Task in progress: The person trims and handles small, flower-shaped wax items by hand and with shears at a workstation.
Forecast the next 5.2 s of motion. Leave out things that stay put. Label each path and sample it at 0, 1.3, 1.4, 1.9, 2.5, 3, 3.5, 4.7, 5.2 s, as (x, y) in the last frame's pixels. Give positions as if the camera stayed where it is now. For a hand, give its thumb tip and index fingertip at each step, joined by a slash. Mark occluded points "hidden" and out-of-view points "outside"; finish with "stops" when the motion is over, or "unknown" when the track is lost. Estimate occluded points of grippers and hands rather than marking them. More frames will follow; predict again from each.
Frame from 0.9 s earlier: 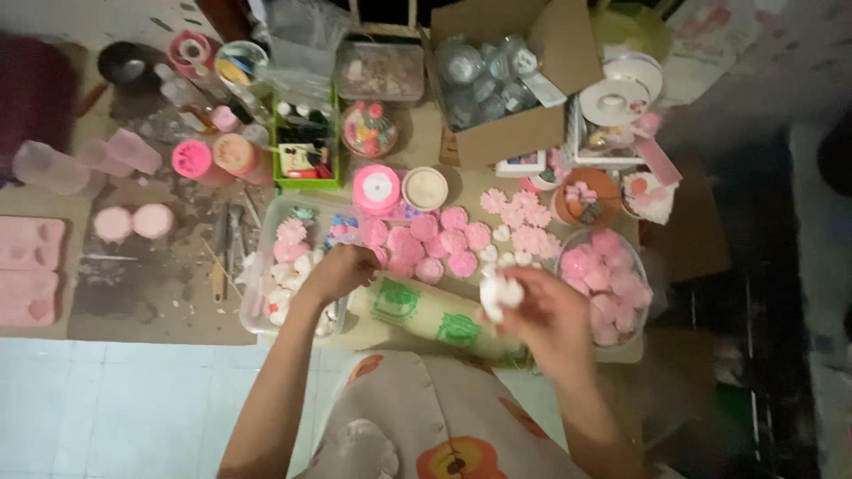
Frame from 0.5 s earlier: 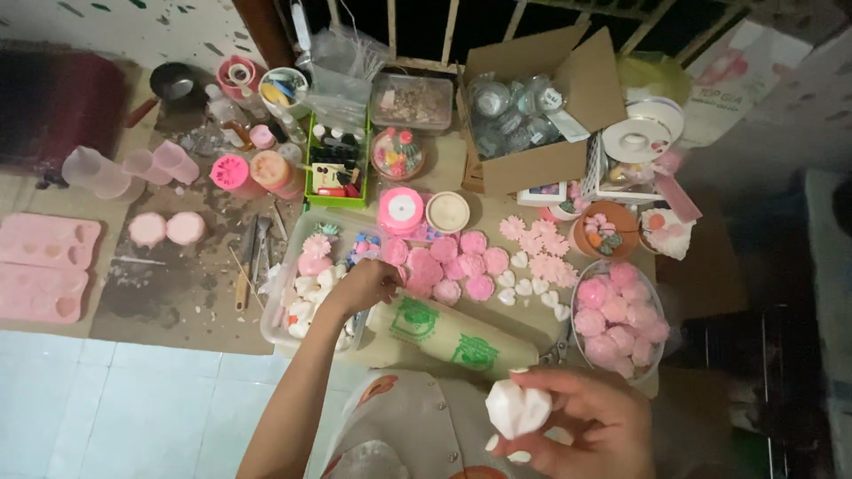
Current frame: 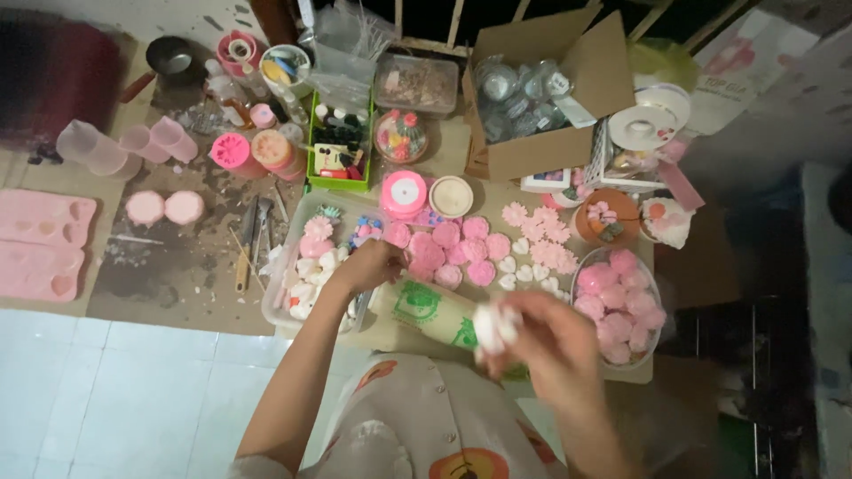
white wax heart: (495, 327) (406, 273) (406, 274) (409, 275) (412, 282) (415, 281) (415, 292) (423, 288) (424, 284)
metal shears: (553, 342) (553, 342) (553, 342) (553, 342) (553, 342) (553, 342) (553, 342) (481, 323) (470, 316)
left hand: (396, 272)/(403, 269) (404, 253)/(410, 255) (404, 252)/(410, 254) (403, 251)/(410, 251) (411, 268)/(414, 258) (413, 293)/(415, 271) (414, 294)/(417, 286) (419, 290)/(427, 282) (418, 286)/(426, 277)
right hand: (508, 331)/(500, 305) (414, 276)/(405, 265) (416, 282)/(407, 262) (417, 286)/(405, 266) (415, 291)/(407, 272) (420, 292)/(416, 280) (453, 291)/(457, 283) (494, 339)/(509, 305) (479, 338)/(490, 308)

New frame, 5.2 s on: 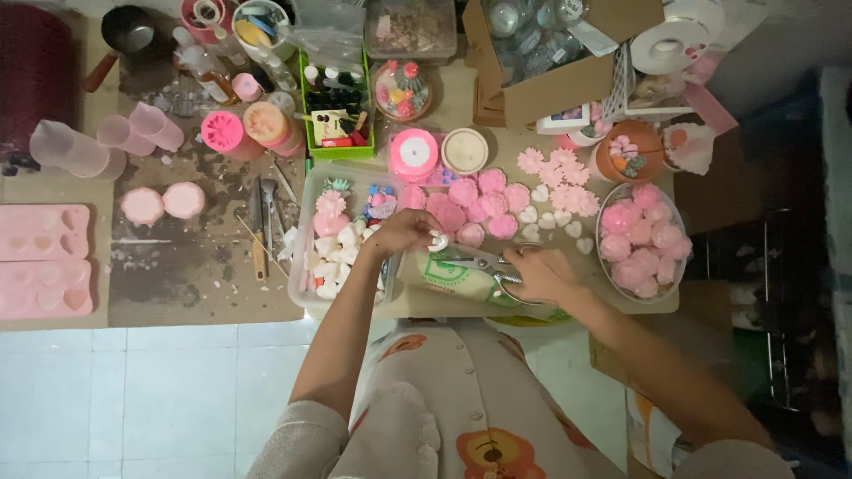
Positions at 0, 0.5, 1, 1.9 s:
white wax heart: (438, 241) (434, 235) (426, 185) (533, 230)
metal shears: (491, 267) (470, 274) (534, 269) (577, 291)
left hand: (433, 244)/(440, 233) (433, 237)/(438, 228) (422, 191)/(423, 171) (522, 238)/(514, 220)
right hand: (503, 288)/(511, 257) (480, 290)/(491, 258) (528, 292)/(545, 277) (577, 251)/(579, 245)

